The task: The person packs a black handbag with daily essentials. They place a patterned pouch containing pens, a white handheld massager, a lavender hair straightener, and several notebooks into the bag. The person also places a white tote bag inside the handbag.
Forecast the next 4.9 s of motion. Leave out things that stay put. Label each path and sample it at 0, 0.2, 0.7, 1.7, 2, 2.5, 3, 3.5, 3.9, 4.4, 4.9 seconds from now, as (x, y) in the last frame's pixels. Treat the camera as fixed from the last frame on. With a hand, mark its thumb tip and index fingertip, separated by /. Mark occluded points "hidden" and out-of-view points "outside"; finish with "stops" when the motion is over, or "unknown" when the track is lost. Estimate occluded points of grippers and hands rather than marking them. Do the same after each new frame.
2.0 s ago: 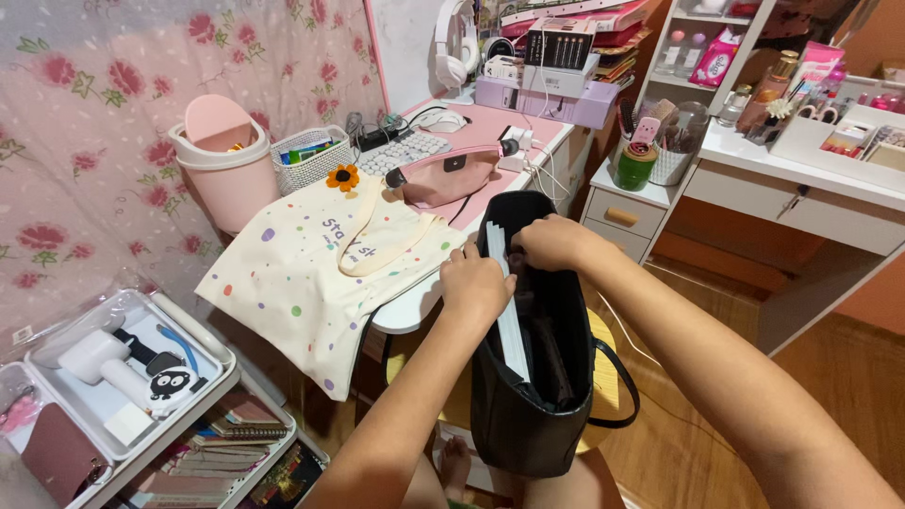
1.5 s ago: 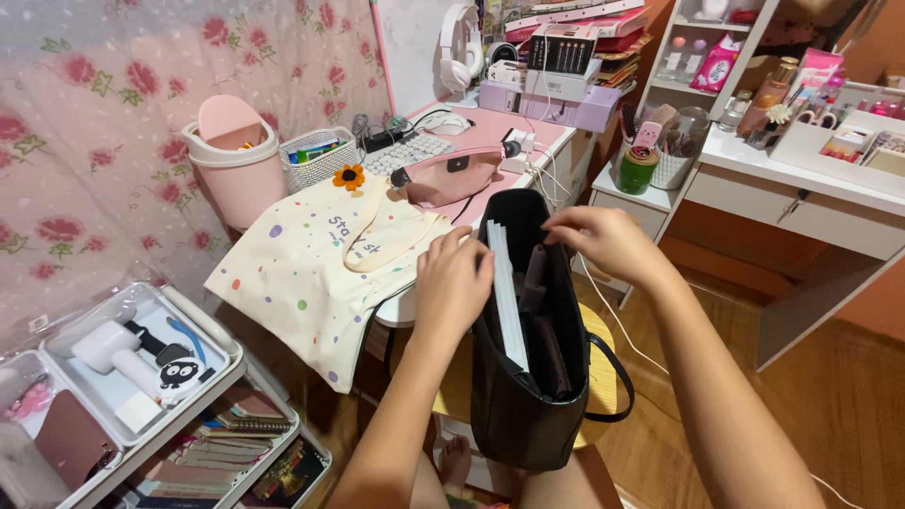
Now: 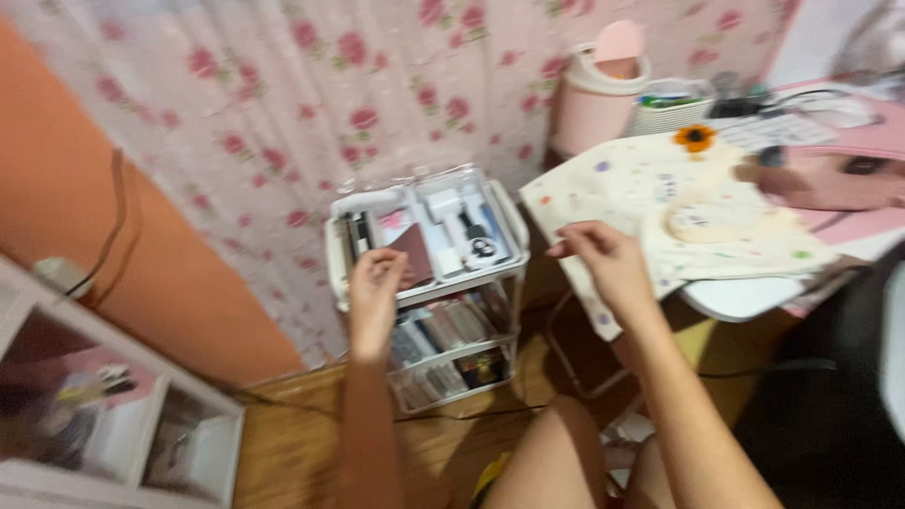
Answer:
holographic notebook with cream back: hidden hidden hidden hidden hidden (505, 299) (504, 301) (505, 329) (595, 367) (711, 355) (890, 364)
pink holographic notebook: hidden hidden hidden hidden hidden hidden hidden hidden (579, 442) (668, 433) (829, 448)
left hand: (398, 259)/(395, 257) (393, 260)/(390, 260) (423, 273)/(420, 274) (519, 316)/(494, 298) (523, 305)/(490, 289) (521, 303)/(502, 287) (524, 323)/(505, 301) (485, 357)/(492, 341) (526, 345)/(542, 330) (666, 349)/(698, 353) (815, 348)/(846, 354)
right hand: (569, 233)/(560, 233) (574, 227)/(561, 228) (587, 239)/(573, 242) (584, 295)/(572, 299) (579, 296)/(567, 300) (581, 302)/(570, 308) (579, 310)/(566, 315) (594, 334)/(580, 335) (634, 375)/(621, 352) (788, 393)/(763, 371) outside

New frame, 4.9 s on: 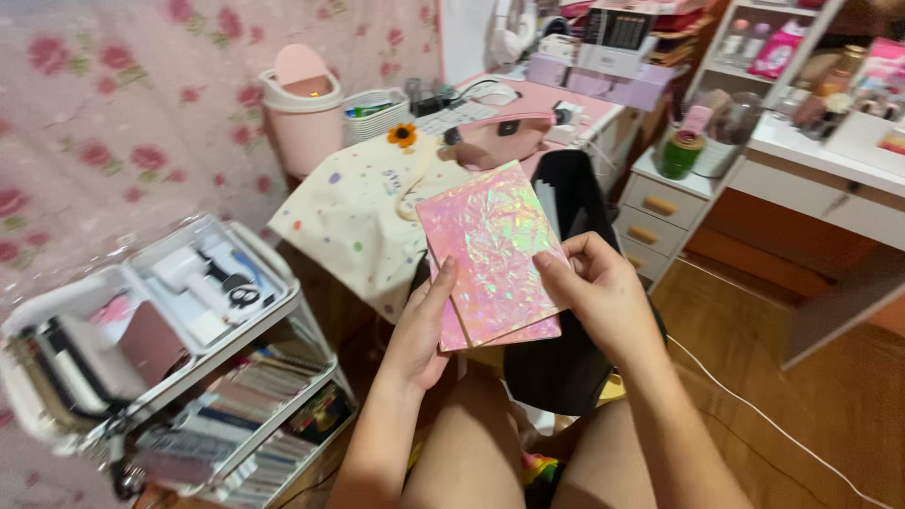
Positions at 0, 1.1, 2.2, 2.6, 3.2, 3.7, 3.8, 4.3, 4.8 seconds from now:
black handbag: (566, 318) (566, 318) (566, 318) (566, 318) (566, 310) (577, 286) (581, 277) (572, 276) (596, 269)
holographic notebook with cream back: (492, 252) (666, 190) (668, 164) (680, 166) (639, 167) (634, 191) (627, 204) (633, 244) (608, 279)
pink holographic notebook: (474, 325) (591, 199) (499, 187) (445, 219) (449, 207) stops
stack of white-edged notebooks: (549, 209) (549, 209) (549, 209) (549, 209) (559, 244) (561, 232) (586, 222) stops
left hand: (447, 262)/(479, 257) (607, 213)/(613, 206) (476, 175)/(480, 180) (430, 204)/(416, 203) (583, 280)/(561, 277) (547, 256)/(540, 222) (547, 242)/(517, 194) (539, 226)/(543, 228) (575, 212)/(587, 207)
right hand: (544, 257)/(551, 264) (691, 239)/(672, 228) (687, 201)/(668, 191) (703, 199)/(686, 184) (684, 187)/(655, 174) (664, 219)/(625, 220) (645, 225)/(614, 229) (661, 276)/(624, 275) (640, 322)/(621, 312)

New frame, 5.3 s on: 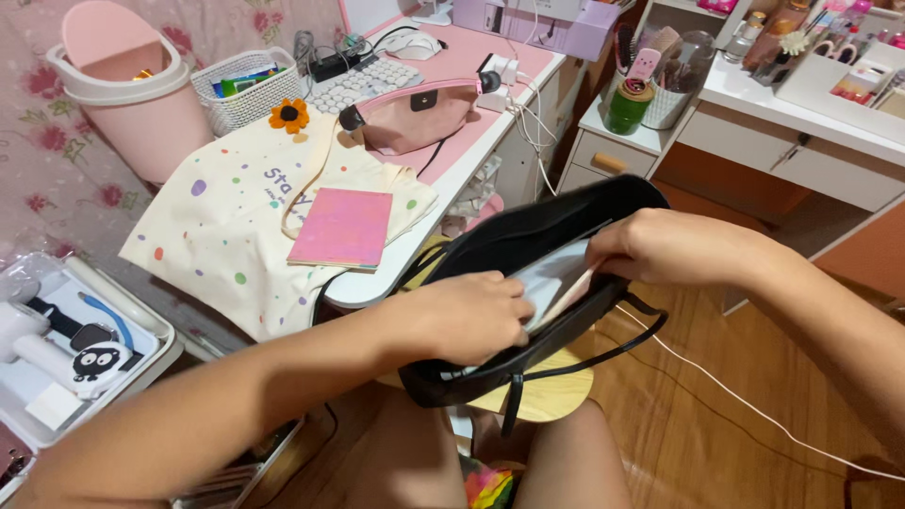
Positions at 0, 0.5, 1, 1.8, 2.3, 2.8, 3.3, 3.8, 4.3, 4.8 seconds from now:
black handbag: (537, 304) (528, 290) (524, 290) (528, 297) (532, 297) (536, 318) (522, 335) (513, 348) (516, 351) (490, 369)
holographic notebook with cream back: (568, 297) (521, 248) (482, 286) (462, 299) (446, 308) stops
pink holographic notebook: (342, 228) (342, 228) (342, 228) (342, 228) (342, 228) (342, 228) (342, 228) (347, 237) (352, 241) (323, 189)
stack of white-edged notebooks: (544, 280) (517, 233) (513, 233) (521, 238) (537, 255) (539, 303) (497, 340) stops
left hand: (502, 352)/(508, 347) (470, 375)/(452, 280) (466, 379)/(441, 290) (457, 368)/(449, 300) (450, 335)/(450, 319) (462, 351)/(471, 344) (447, 266)/(442, 262) (349, 262)/(307, 219) (373, 288)/(330, 217) (327, 213)/(327, 189)
right hand: (602, 277)/(585, 269) (615, 251)/(595, 236) (543, 274)/(548, 266) (500, 323)/(479, 324) (598, 260)/(563, 261) (608, 259)/(579, 251) (603, 253)/(577, 241) (563, 268)/(540, 256) (549, 275)/(525, 263) (520, 262)/(495, 247)

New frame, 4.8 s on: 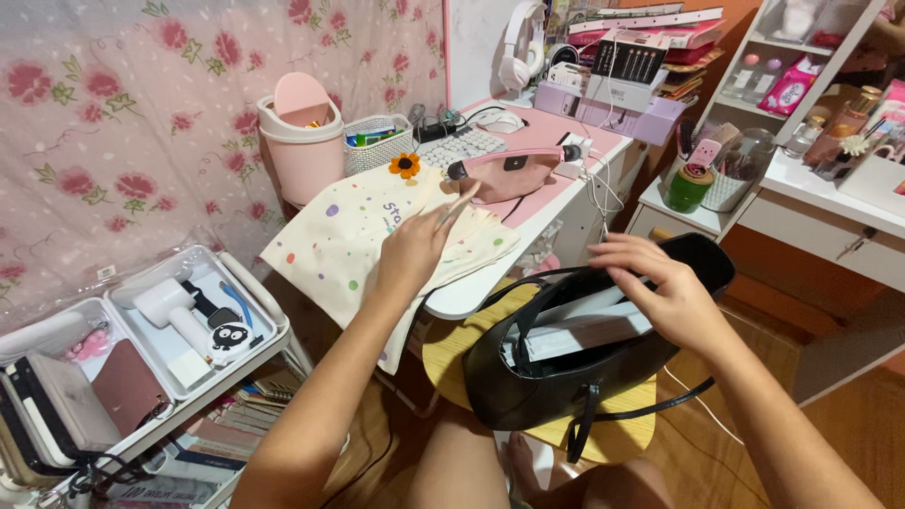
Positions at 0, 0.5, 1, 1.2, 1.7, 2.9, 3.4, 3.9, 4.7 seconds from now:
black handbag: (587, 339) (591, 353) (598, 343) (596, 337) (601, 336) (606, 322) stops
pink holographic notebook: (455, 208) (609, 234) (723, 216) (666, 267) (698, 250) (589, 327) (528, 339) (538, 322) (534, 326)
stack of white-edged notebooks: (580, 329) (580, 329) (609, 324) (625, 313) (631, 305) (602, 272) stops
left hand: (452, 227)/(454, 210) (589, 287)/(626, 255) (589, 334)/(610, 269) (577, 349)/(604, 269) (561, 318)/(618, 258) (547, 286)/(557, 264) (546, 287)/(553, 262) (543, 279)/(557, 239) (548, 286)/(560, 266)
right hand: (610, 274)/(590, 262) (620, 230)/(592, 235) (727, 241)/(710, 211) (702, 270)/(668, 251) (715, 272)/(692, 246) (621, 328)/(584, 342) (554, 343)/(552, 340) (561, 347)/(524, 321) (547, 350)/(506, 345)

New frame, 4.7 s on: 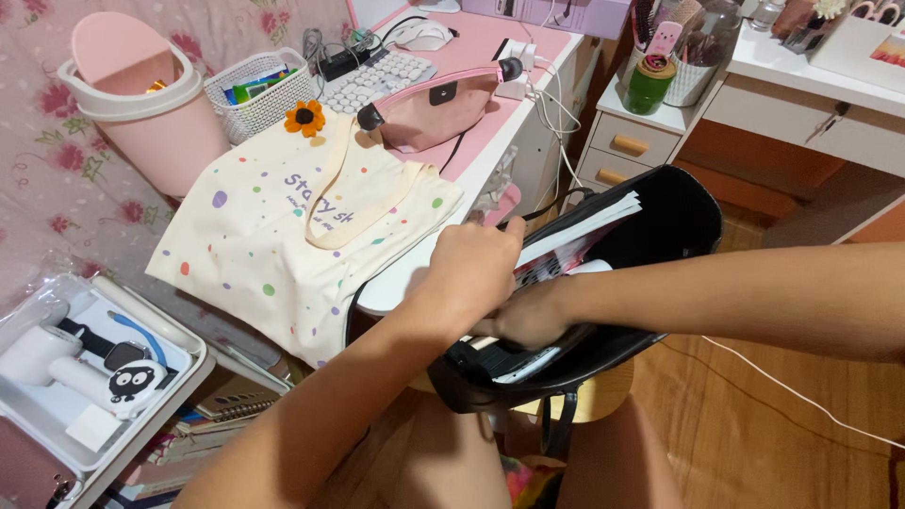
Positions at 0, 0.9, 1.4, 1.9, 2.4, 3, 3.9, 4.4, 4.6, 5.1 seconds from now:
pink holographic notebook: (484, 341) (488, 322) (505, 303) (494, 311) (509, 299) (509, 299) (509, 299) hidden hidden hidden
stack of white-edged notebooks: (566, 239) (570, 241) (565, 235) (561, 236) (558, 234) (556, 235) (563, 243) (582, 231) (586, 236) (576, 236)
lavender hair straightener: hidden hidden hidden hidden (623, 303) (623, 303) (593, 284) (571, 275) (569, 282) (597, 295)
left hand: (498, 263)/(508, 235) (498, 260)/(504, 235) (496, 265)/(496, 225) (491, 257)/(494, 227) (499, 265)/(495, 231) (494, 266)/(488, 227) (502, 281)/(497, 235) (526, 280)/(560, 234) (523, 279)/(548, 244) (520, 276)/(536, 249)
right hand: (509, 335)/(461, 335) (511, 335)/(481, 332) (551, 303)/(523, 291) (510, 325)/(508, 316) (558, 288)/(556, 288) (527, 304)/(532, 313) (601, 294)/(596, 275) (609, 301)/(604, 304) (646, 327)/(614, 328) (631, 259)/(600, 268)

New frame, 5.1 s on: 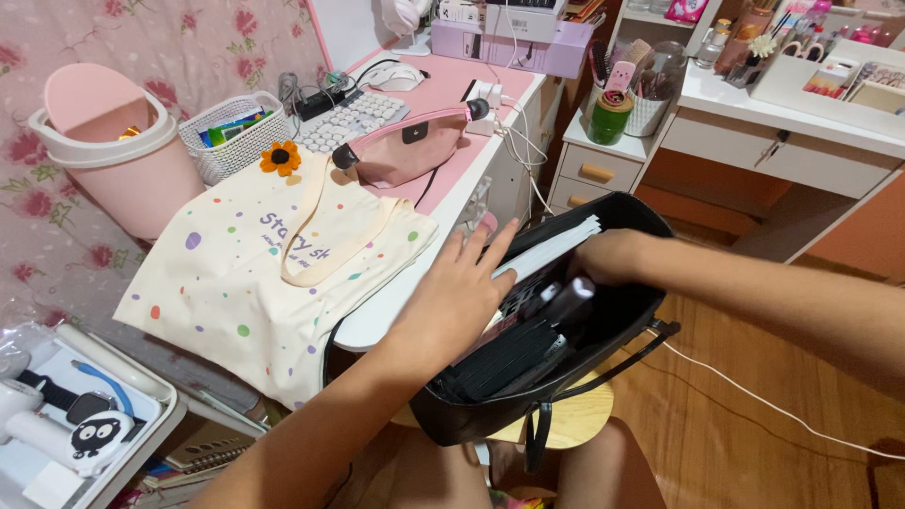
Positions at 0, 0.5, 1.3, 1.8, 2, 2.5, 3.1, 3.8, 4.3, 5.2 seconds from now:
black handbag: (544, 325) (527, 322) (524, 318) (524, 318) (524, 318) (524, 318) (524, 318) (524, 318) (524, 318) (529, 330)
white shell-shaped case: hidden hidden hidden outside outside outside outside outside (297, 487) (729, 221)
stack of white-edged notebooks: (542, 254) (551, 283) (510, 317) (510, 317) (510, 317) (510, 317) (510, 317) (510, 317) (510, 317) (570, 296)
left hand: (486, 297)/(500, 270) (497, 339)/(522, 290) (286, 434)/(294, 432) outside outside outside outside outside (276, 421)/(290, 363) (552, 350)/(552, 346)
right hand: (596, 273)/(569, 284) (625, 266)/(600, 266) (379, 402)/(361, 390) (132, 479)/(148, 470) (83, 459)/(103, 470) (60, 424)/(69, 446) (112, 400)/(116, 424) (68, 493)/(67, 426) (358, 396)/(350, 346) (759, 236)/(761, 198)

